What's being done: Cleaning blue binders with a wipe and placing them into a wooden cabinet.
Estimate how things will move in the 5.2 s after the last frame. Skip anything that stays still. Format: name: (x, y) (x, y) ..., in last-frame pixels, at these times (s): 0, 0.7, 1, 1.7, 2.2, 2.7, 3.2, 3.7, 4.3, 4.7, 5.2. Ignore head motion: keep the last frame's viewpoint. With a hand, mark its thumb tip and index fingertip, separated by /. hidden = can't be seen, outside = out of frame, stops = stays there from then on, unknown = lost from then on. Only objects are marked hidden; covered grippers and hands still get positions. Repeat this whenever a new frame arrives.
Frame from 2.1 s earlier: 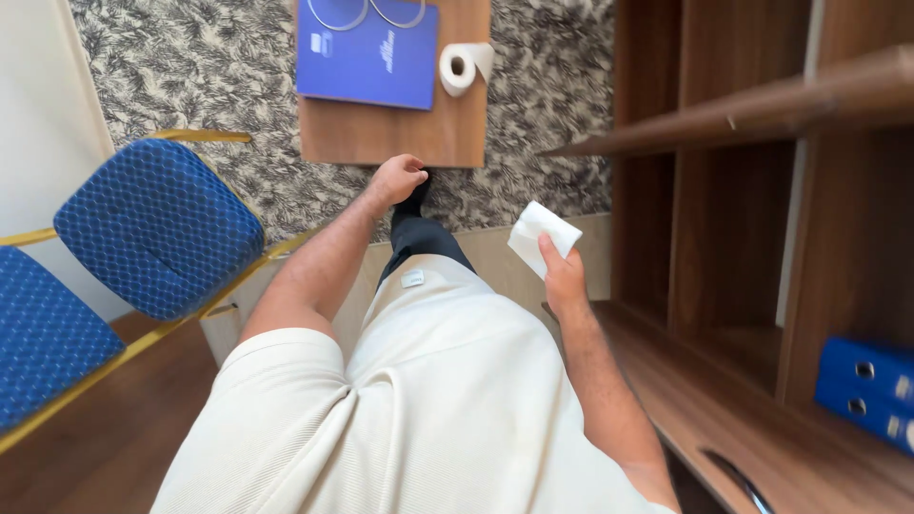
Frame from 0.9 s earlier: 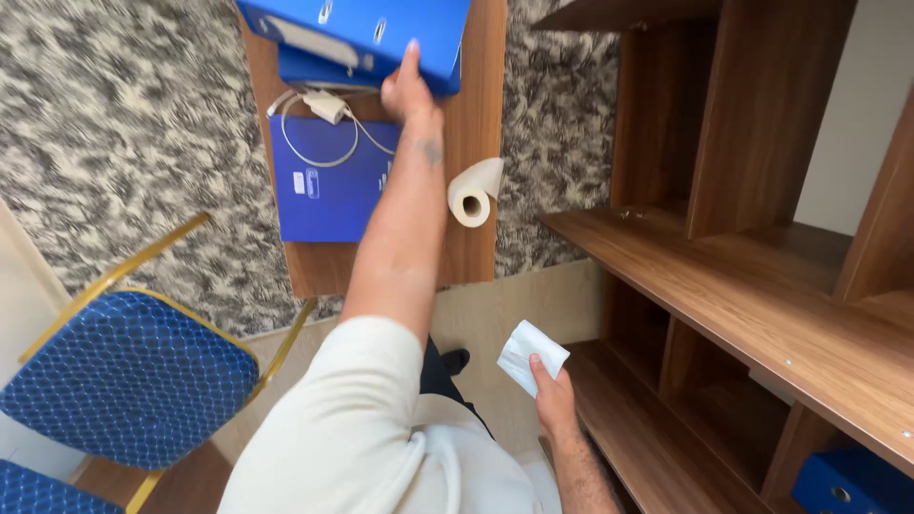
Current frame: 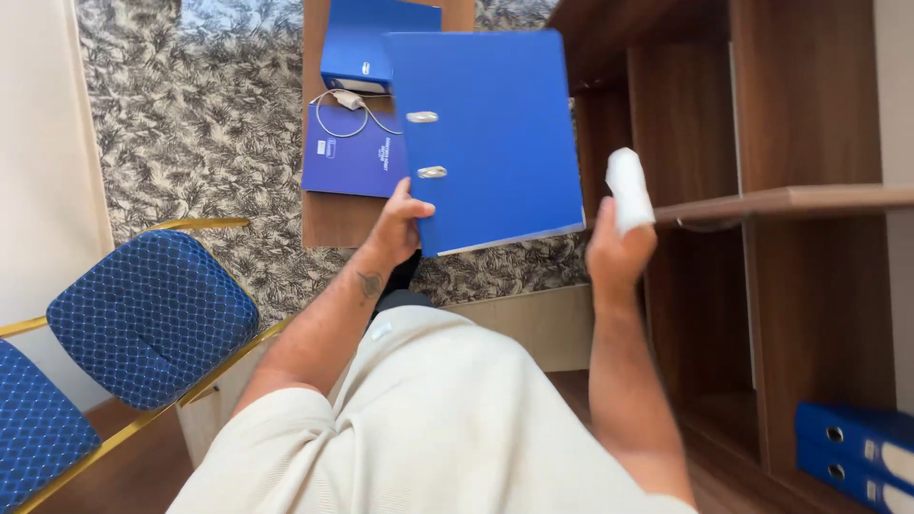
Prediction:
white folded paper wipe: (628, 188) (599, 144) (513, 82) (381, 57) (374, 103) (365, 153) (366, 153) (408, 172) (510, 156) (501, 181) (445, 132)
blue lever arch binder: (488, 140) (575, 218) (522, 195) (457, 139) (451, 91) (423, 82) (429, 98) (415, 96) (458, 115) (444, 132) (430, 141)
left hand: (427, 207)/(434, 175) (474, 259)/(496, 213) (430, 240)/(449, 183) (366, 204)/(386, 152) (365, 160)/(386, 115) (343, 136)/(363, 94) (347, 145)/(369, 105) (354, 146)/(365, 107) (431, 220)/(414, 130) (406, 141)/(376, 65) (379, 103)/(407, 121)
right hand: (609, 200)/(617, 181) (551, 165)/(615, 129) (474, 116)/(529, 62) (365, 103)/(399, 31) (351, 150)/(379, 80) (333, 197)/(369, 132) (335, 196)/(369, 134) (389, 199)/(439, 151) (446, 158)/(472, 129) (464, 183)/(475, 153) (428, 160)/(467, 103)

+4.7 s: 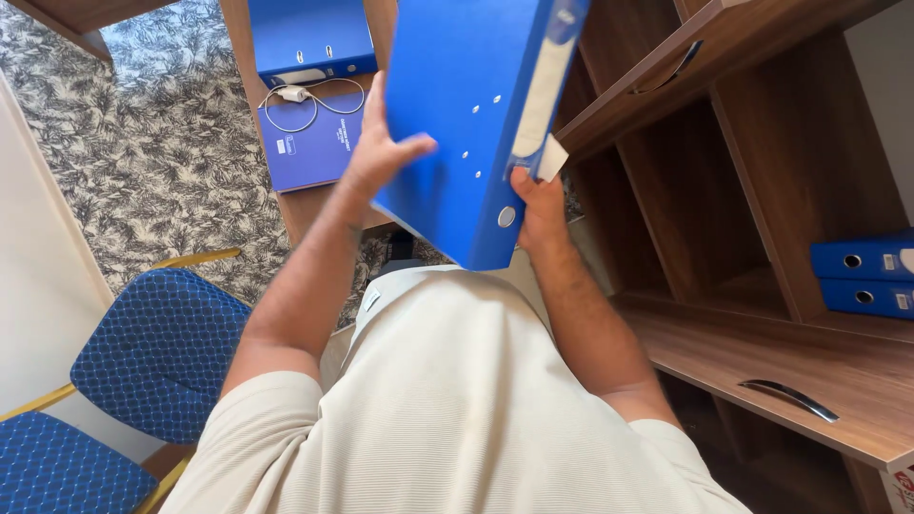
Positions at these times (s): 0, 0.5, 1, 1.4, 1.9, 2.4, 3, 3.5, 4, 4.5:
white folded paper wipe: (551, 157) (490, 122) (497, 21) (468, 175) (530, 174) (541, 165) (552, 41) (580, 45) (568, 82) (562, 151)
blue lever arch binder: (476, 121) (451, 134) (454, 149) (451, 112) (466, 119) (461, 114) (502, 135) (492, 126) (496, 103) (473, 95)
left hand: (435, 141)/(387, 70) (393, 109)/(422, 119) (409, 120)/(433, 135) (396, 99)/(426, 115) (400, 96)/(419, 115) (404, 126)/(412, 120) (445, 151)/(455, 144) (439, 147)/(449, 135) (411, 103)/(444, 115) (391, 91)/(430, 95)
right hand: (517, 169)/(514, 136) (479, 156)/(507, 86) (476, 80)/outside (453, 269)/(438, 172) (498, 220)/(524, 151) (525, 188)/(545, 146) (499, 65)/(549, 14) (522, 62)/(581, 20) (518, 108)/(565, 63) (520, 175)/(567, 135)

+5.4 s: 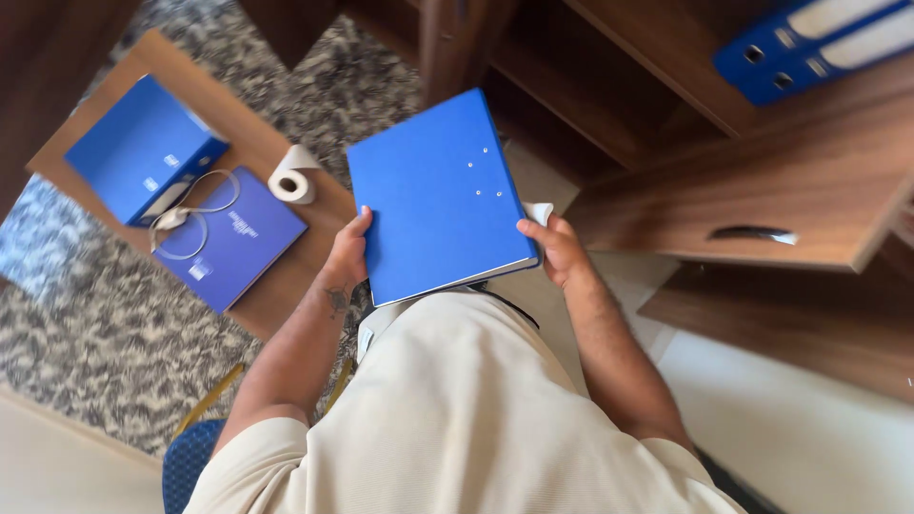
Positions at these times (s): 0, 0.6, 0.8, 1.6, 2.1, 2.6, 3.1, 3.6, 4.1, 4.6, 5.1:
white folded paper wipe: (538, 214) (632, 235) (631, 215) (615, 126) (611, 157) (695, 69) (690, 68) (628, 164) (603, 211) (520, 243) (421, 264)
blue lever arch binder: (440, 197) (644, 117) (674, 93) (677, 15) (670, 49) (734, 8) outside outside (631, 82) stops
left hand: (363, 204)/(393, 212) (587, 7)/(609, 26) outside/(660, 6) outside outside outside (733, 0)/outside outside (528, 163)/(505, 124) (389, 250)/(356, 249) (269, 240)/(268, 246)
right hand: (524, 224)/(517, 211) (597, 239)/(650, 198) (612, 201)/(636, 179) (597, 115)/(612, 108) (603, 133)/(617, 118) (685, 43)/(691, 46) (694, 58)/(703, 52) (635, 153)/(635, 147) (615, 208)/(614, 192) (522, 237)/(516, 224) (419, 257)/(417, 248)

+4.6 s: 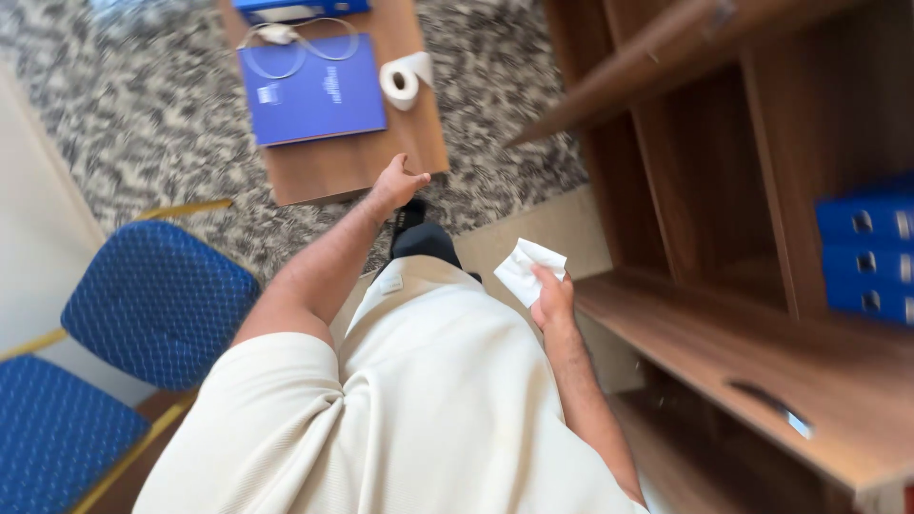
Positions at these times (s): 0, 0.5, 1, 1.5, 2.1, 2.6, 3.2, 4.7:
white folded paper wipe: (528, 270) (440, 213) (434, 196) (446, 187) (551, 138) (472, 143) (509, 41) (489, 97)
blue lever arch binder: (300, 9) (300, 9) outside outside (407, 96) (474, 117) (520, 156) (526, 140)
left hand: (427, 179)/(404, 154) (347, 85)/(342, 89) (373, 6)/(379, 22) (339, 21)/(342, 33) (351, 147)/(371, 128) (384, 136)/(416, 124) (420, 162)/(455, 141) (422, 135)/(467, 109)
right hand: (535, 267)/(540, 253) (444, 207)/(450, 198) (438, 189)/(442, 192) (451, 179)/(453, 181) (554, 140)/(556, 128) (426, 177)/(464, 124) (459, 69)/(516, 16) (422, 120)/(467, 76)

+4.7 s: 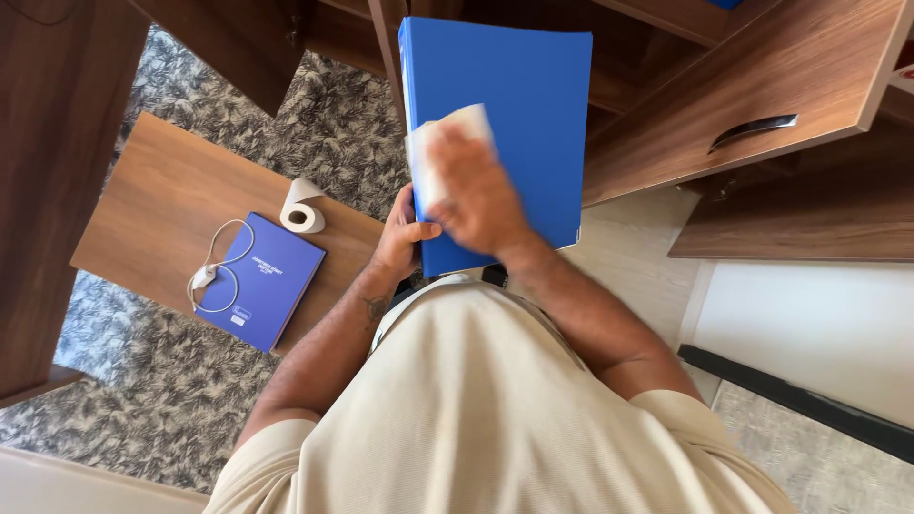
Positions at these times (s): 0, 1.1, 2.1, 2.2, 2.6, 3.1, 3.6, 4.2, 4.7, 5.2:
white folded paper wipe: (446, 150) (529, 157) (561, 71) (579, 81) (599, 136) (580, 155) (581, 158) (527, 26) (473, 123) (502, 153)
blue lever arch binder: (497, 143) (474, 135) (501, 123) (516, 122) (562, 118) (502, 159) (497, 155) (485, 155) (490, 148) (492, 123)
left hand: (432, 225)/(430, 176) (419, 218)/(425, 176) (489, 235)/(442, 172) (495, 232)/(449, 163) (517, 227)/(489, 148) (478, 192)/(446, 117) (430, 135)/(455, 146) (439, 138)/(466, 155) stops
right hand: (425, 216)/(417, 157) (493, 187)/(533, 142) (476, 113)/(517, 66) (501, 119)/(545, 73) (521, 176)/(563, 125) (533, 200)/(526, 167) (534, 198)/(524, 170) (500, 131)/(518, 20) (482, 209)/(470, 100) (503, 261)/(491, 162)

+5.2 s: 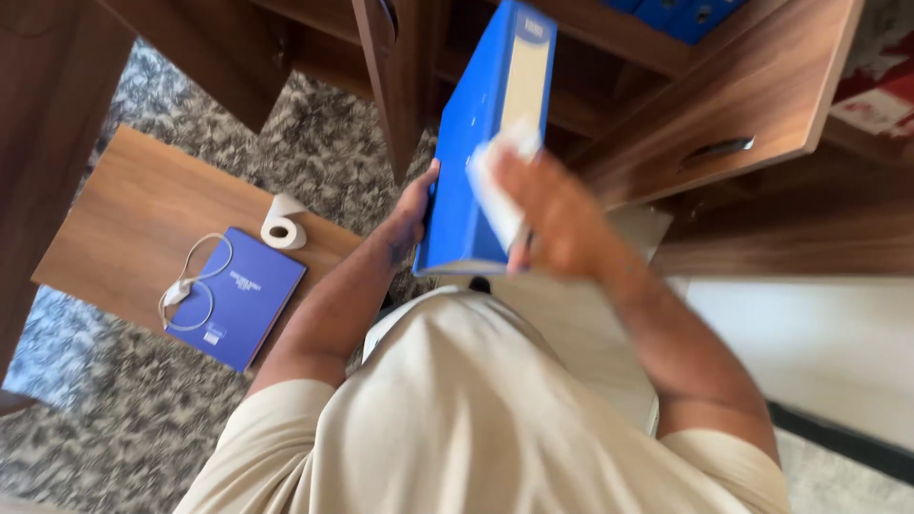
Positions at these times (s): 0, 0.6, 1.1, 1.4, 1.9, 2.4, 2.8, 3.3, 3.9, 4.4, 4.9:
white folded paper wipe: (500, 178) (588, 187) (549, 182) (611, 110) (618, 83) (544, 63) (579, 110) (564, 168) (640, 195) (648, 204) (597, 173)
blue lever arch binder: (486, 143) (496, 142) (515, 142) (525, 155) (533, 154) (535, 161) (509, 129) (498, 123) (541, 129) (572, 110) (603, 55)
left hand: (436, 160)/(465, 177) (429, 165)/(442, 168) (450, 169)/(462, 164) (457, 177)/(473, 173) (468, 188)/(479, 182) (475, 196)/(484, 188) (446, 169)/(461, 163) (429, 148)/(449, 149) (454, 142)/(475, 137) (505, 95)/(504, 87) outside
right hand: (502, 283)/(489, 186) (550, 250)/(575, 175) (510, 217)/(547, 166) (559, 136)/(610, 93) (556, 102)/(613, 67) (489, 112)/(550, 57) (533, 133)/(582, 98) (515, 209)/(560, 163) (642, 209)/(621, 194) (606, 231)/(598, 208) (564, 170)/(570, 161)

